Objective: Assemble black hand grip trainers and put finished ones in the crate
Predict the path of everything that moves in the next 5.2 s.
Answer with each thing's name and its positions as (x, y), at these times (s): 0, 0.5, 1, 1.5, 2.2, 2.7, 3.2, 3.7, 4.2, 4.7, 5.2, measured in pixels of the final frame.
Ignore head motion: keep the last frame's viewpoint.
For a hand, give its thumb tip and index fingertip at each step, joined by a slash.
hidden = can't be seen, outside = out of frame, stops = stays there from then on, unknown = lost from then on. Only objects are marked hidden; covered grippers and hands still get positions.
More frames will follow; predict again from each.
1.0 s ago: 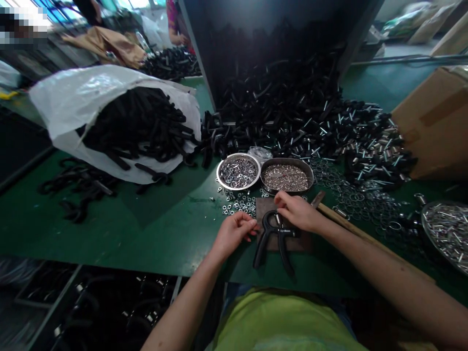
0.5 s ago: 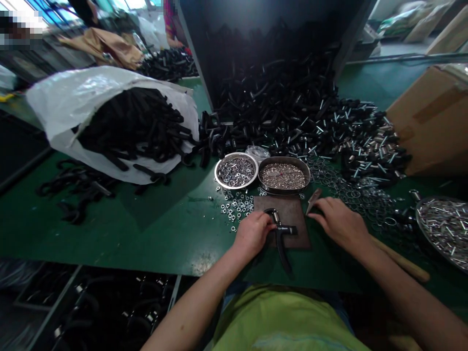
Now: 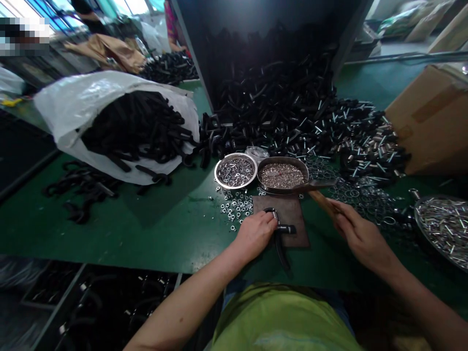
wooden-handled hammer: (344, 219) (334, 256) (333, 257) (367, 235) (332, 205) stops
black hand grip trainer: (274, 234) (272, 236) (272, 234) (263, 230) (272, 230) stops
left hand: (276, 228)/(271, 229) (269, 236)/(263, 223) (265, 235)/(263, 223) (269, 228)/(273, 226) (252, 178)/(256, 175) (252, 150)/(250, 150) (254, 151)/(252, 150) (257, 184)/(257, 182) (261, 213)/(259, 215) (263, 217)/(266, 219) (263, 218)/(266, 219)
right hand: (334, 216)/(324, 203) (316, 243)/(299, 225) (317, 250)/(298, 232) (331, 218)/(327, 208) (262, 153)/(260, 154) (255, 152)/(256, 150) (265, 152)/(262, 149) (277, 206)/(277, 209) (274, 206)/(273, 207) (274, 207)/(272, 204) (280, 167)/(278, 164)

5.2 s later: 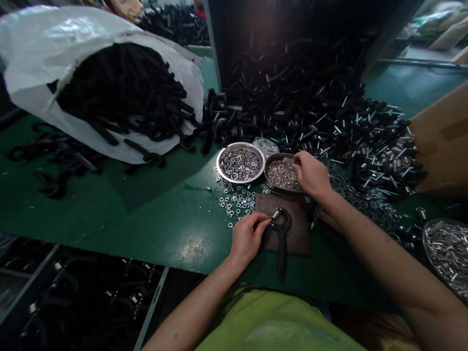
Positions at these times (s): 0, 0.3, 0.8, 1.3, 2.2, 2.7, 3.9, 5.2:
wooden-handled hammer: (338, 225) (338, 225) (338, 225) (338, 225) (371, 250) (378, 240) (385, 298) (384, 253)
black hand grip trainer: (276, 234) (276, 236) (276, 235) (277, 236) (280, 237) (283, 239) (282, 245) (182, 227)
slim metal tool: hidden (304, 211) (300, 225) (316, 204) hidden hidden hidden hidden
left hand: (268, 221)/(270, 223) (268, 221)/(270, 223) (267, 221)/(271, 222) (268, 221)/(270, 222) (278, 228)/(278, 228) (279, 229)/(277, 226) (272, 240)/(264, 227) (226, 142)/(235, 138)
right hand: (293, 167)/(292, 164) (297, 214)/(305, 209) (291, 230)/(295, 223) (303, 207)/(312, 205) (331, 219)/(327, 207) (368, 234)/(357, 216) (343, 269)/(323, 247) (347, 236)/(342, 224)

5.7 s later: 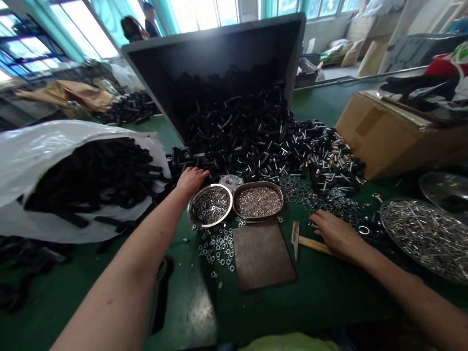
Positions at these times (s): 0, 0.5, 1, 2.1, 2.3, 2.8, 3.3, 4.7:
black grip handle with adjuster: hidden (177, 219) (184, 246) (248, 282) (260, 294) (268, 279) (255, 278) (249, 267)
steel coil spring: (316, 225) (318, 224) (278, 245) (268, 256) (271, 258) (272, 256) (254, 248) (238, 240)
left hand: (206, 180)/(210, 178) (169, 198)/(176, 196) (184, 247)/(185, 245) (265, 277)/(264, 275) (277, 279)/(271, 280) (291, 292)/(284, 280) (259, 256)/(269, 267) (242, 244)/(251, 256)
right hand: (317, 227)/(310, 225) (316, 227)/(315, 217) (274, 248)/(275, 242) (266, 264)/(264, 254) (269, 264)/(266, 255) (272, 252)/(268, 248) (288, 216)/(289, 219) (300, 185)/(297, 181)

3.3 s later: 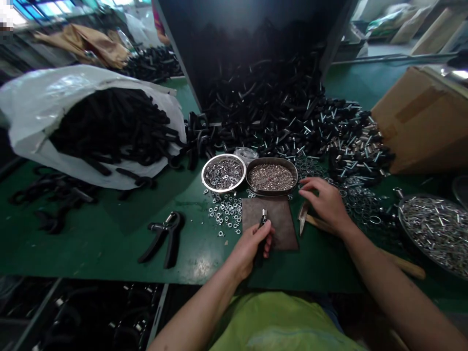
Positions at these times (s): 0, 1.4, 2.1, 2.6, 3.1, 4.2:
black grip handle with adjuster: (262, 240) (257, 231) (256, 233) (252, 230) (250, 227) (259, 233)
steel coil spring: (264, 215) (249, 207) (247, 211) (240, 208) (238, 207) (265, 217)
left hand: (269, 222)/(275, 234) (252, 210)/(260, 222) (254, 220)/(258, 221) (250, 218)/(253, 217) (246, 216)/(250, 215) (267, 250)/(258, 225)
right hand: (301, 193)/(301, 195) (318, 166)/(315, 161) (279, 236)/(267, 237) (268, 228)/(262, 220) (261, 227)/(257, 216) (226, 164)/(228, 164)

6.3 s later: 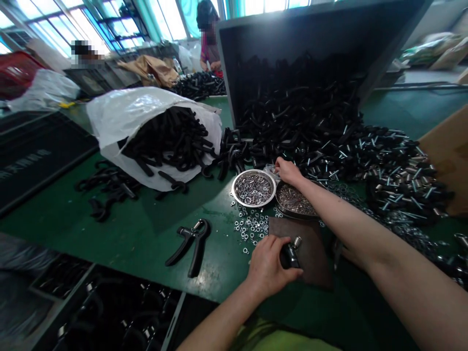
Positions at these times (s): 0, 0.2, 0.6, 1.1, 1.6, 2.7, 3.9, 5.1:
wooden-handled hammer: (362, 266) (362, 266) (362, 266) (362, 266) (416, 299) (400, 302) (421, 302) (421, 302)
black grip handle with adjuster: (289, 256) (281, 248) (281, 259) (289, 255) (290, 256) (290, 253) hidden (276, 264)
black hooked grip handle: hidden hidden hidden hidden hidden hidden (183, 173) (250, 252)
steel coil spring: (298, 242) (298, 241) (283, 232) (297, 234) (301, 244) (300, 243) (296, 230) hidden
left hand: (300, 275)/(290, 242) (294, 257)/(283, 236) (267, 234)/(283, 242) (294, 253)/(294, 240) (298, 276)/(292, 244) (299, 274)/(287, 245) (194, 174)/(188, 170) (277, 269)/(256, 233)
right hand: (276, 171)/(275, 168) (278, 170)/(277, 169) (300, 236)/(300, 236) (302, 249)/(301, 248) (340, 258)/(338, 249) (355, 271)/(347, 249) (312, 253)/(309, 255) (298, 226)/(296, 225)

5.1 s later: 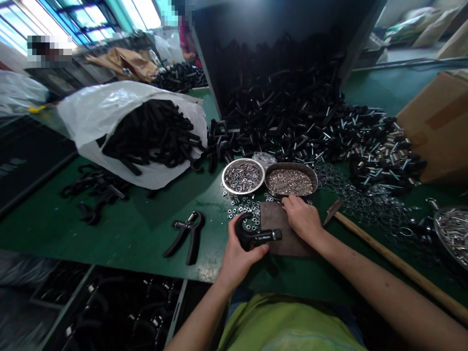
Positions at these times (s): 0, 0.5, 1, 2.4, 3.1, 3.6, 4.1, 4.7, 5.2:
wooden-handled hammer: (395, 259) (395, 259) (395, 259) (395, 259) (395, 259) (395, 259) (395, 259) (395, 259) (362, 235)
black grip handle with adjuster: (266, 241) (271, 250) (278, 259) (285, 252) (289, 247) stops
black hooked grip handle: (242, 234) (253, 239) (261, 241) (274, 240) (268, 241) (268, 241) (268, 241) (270, 238) (274, 229)
steel coil spring: hidden (292, 231) (292, 241) (289, 232) (282, 221) stops
left hand: (266, 244)/(245, 215) (271, 256)/(259, 220) (277, 268)/(272, 219) (293, 260)/(279, 220) (241, 178)/(242, 178) (244, 177)/(244, 177) (247, 184)/(249, 184) (279, 229)/(278, 231) (281, 233)/(279, 234)
right hand: (285, 206)/(285, 205) (292, 234)/(287, 231) (295, 252)/(280, 228) (284, 235)/(287, 235) (257, 178)/(256, 181) (249, 173)/(248, 172) (287, 211)/(282, 212) (299, 221)/(293, 216) (346, 226)/(339, 219)

